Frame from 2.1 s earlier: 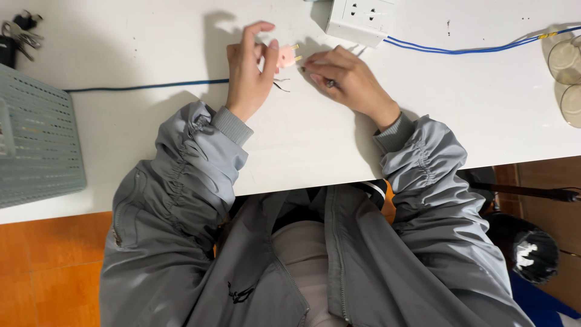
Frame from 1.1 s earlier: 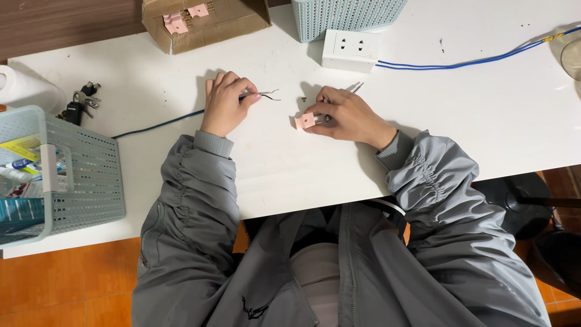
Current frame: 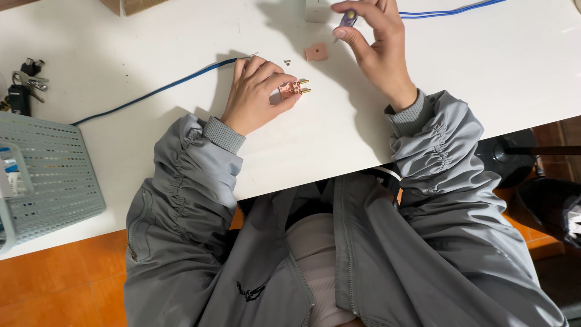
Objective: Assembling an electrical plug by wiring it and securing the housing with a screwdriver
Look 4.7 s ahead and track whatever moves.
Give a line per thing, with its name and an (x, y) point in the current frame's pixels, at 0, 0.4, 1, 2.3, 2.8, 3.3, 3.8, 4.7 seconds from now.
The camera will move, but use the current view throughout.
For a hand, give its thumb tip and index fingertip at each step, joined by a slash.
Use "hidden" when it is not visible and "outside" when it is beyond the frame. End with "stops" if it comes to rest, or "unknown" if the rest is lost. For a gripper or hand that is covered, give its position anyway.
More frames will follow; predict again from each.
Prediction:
clear-handled screwdriver: (347, 22) (309, 53) (307, 63) (324, 30) (318, 33) stops
dark blue cable with stripped ends: (165, 88) (165, 88) (165, 88) (167, 91) (165, 100) (166, 112) stops
small pink cord clamp: (282, 90) (282, 91) (281, 91) (273, 62) stops
left hand: (298, 93)/(294, 82) (299, 91)/(292, 84) (299, 92)/(288, 87) (251, 59)/(242, 52) (250, 59)/(246, 66) (269, 66)/(263, 70) (272, 69)/(267, 78) (280, 77)/(277, 83)
right hand: (335, 27)/(335, 9) (320, 49)/(315, 15) (310, 67)/(303, 34) (339, 36)/(335, 22) (318, 46)/(314, 37) (278, 85)/(286, 76) (284, 77)/(285, 73) (287, 78)/(287, 74)

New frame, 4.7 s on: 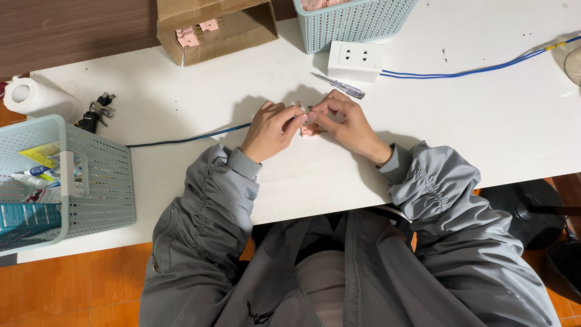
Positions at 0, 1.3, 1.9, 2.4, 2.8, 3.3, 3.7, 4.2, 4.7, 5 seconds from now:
dark blue cable with stripped ends: (211, 134) (215, 136) (226, 133) (225, 133) (224, 134) (225, 135) (219, 138) (217, 140) (218, 140) (219, 134)
brass plug pin: hidden hidden (319, 123) (318, 122) (318, 122) (319, 122) (317, 123) (313, 124) (314, 122) (325, 112)
left hand: (304, 116)/(300, 121) (305, 117)/(301, 125) (305, 127)/(303, 125) (307, 128)/(304, 126) (307, 129)/(304, 128) (308, 129)/(303, 127) (305, 125)/(303, 120) (309, 121)/(308, 123) (310, 124)/(309, 123) (304, 132)/(296, 121)
right hand: (310, 117)/(310, 114) (312, 121)/(317, 115) (323, 126)/(324, 120) (322, 125)/(324, 122) (323, 125)/(323, 123) (321, 125)/(321, 121) (321, 123)/(322, 118) (315, 125)/(313, 120) (312, 125)/(312, 118) (321, 118)/(320, 111)

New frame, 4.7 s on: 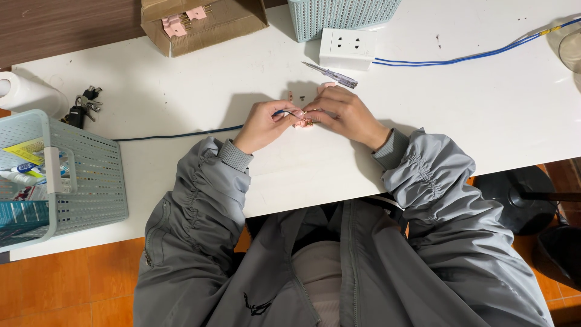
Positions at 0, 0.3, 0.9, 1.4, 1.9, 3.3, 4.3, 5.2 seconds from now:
brass plug pin: (306, 113) (317, 102) (311, 101) (311, 101) (310, 103) (310, 112) stops
left hand: (302, 114)/(301, 114) (296, 123)/(288, 112) (291, 108)/(296, 108) (299, 109)/(298, 103) (298, 109)/(296, 110) (303, 117)/(298, 102) (299, 124)/(301, 121) (295, 124)/(305, 113)
right hand: (304, 116)/(304, 108) (313, 108)/(313, 101) (314, 103)/(309, 98) (314, 103)/(310, 98) (313, 105)/(310, 100) (310, 113)/(310, 108) (310, 116)/(310, 114) (316, 116)/(312, 115)

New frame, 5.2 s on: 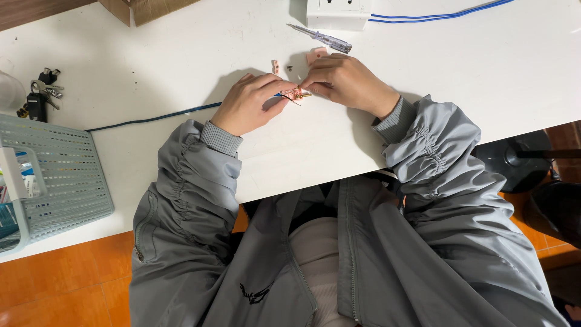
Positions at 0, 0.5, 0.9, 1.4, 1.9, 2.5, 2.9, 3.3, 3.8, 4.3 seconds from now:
dark blue cable with stripped ends: (190, 111) (182, 116) (180, 115) (179, 117) (183, 116) stops
left hand: (284, 99)/(294, 86) (286, 101)/(294, 85) (285, 101)/(285, 97) (285, 101)/(284, 99) (285, 102)/(286, 98) stops
right hand: (306, 89)/(303, 88) (298, 90)/(299, 82) stops

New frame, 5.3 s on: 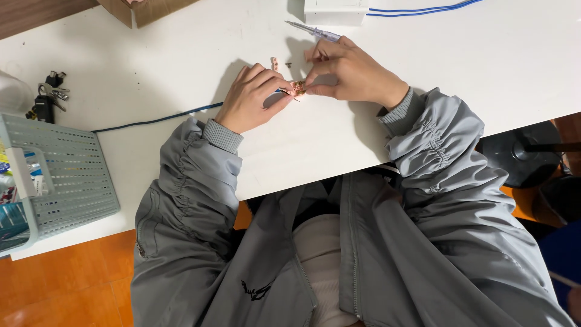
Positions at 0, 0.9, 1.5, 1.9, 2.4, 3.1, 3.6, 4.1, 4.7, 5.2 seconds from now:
right hand: (310, 93)/(306, 84) (302, 94)/(302, 89) (297, 89)/(296, 83) (295, 90)/(295, 86) (294, 90)/(294, 84) (305, 94)/(303, 87) (305, 93)/(303, 88) (299, 94)/(297, 90) (305, 95)/(301, 93) (305, 96)/(305, 93)

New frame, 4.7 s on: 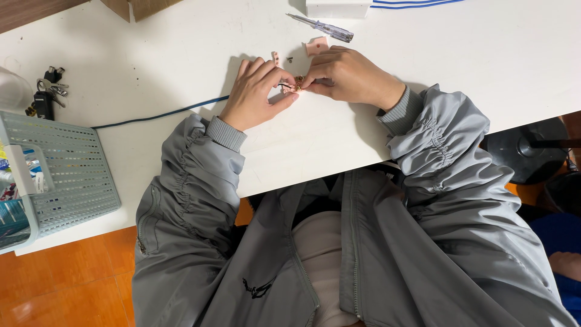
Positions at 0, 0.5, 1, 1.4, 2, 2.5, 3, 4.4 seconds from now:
left hand: (297, 93)/(289, 86) (292, 95)/(295, 81) (290, 93)/(294, 80) (289, 94)/(293, 74) (290, 94)/(293, 72) (290, 95)/(293, 72) (288, 94)/(293, 66) (276, 71)/(274, 50)
right hand: (306, 90)/(302, 88) (306, 91)/(305, 88) (297, 93)/(299, 83) (294, 93)/(298, 83) (297, 93)/(298, 85) (297, 92)/(300, 83) (295, 92)/(300, 83) (328, 40)/(335, 23)

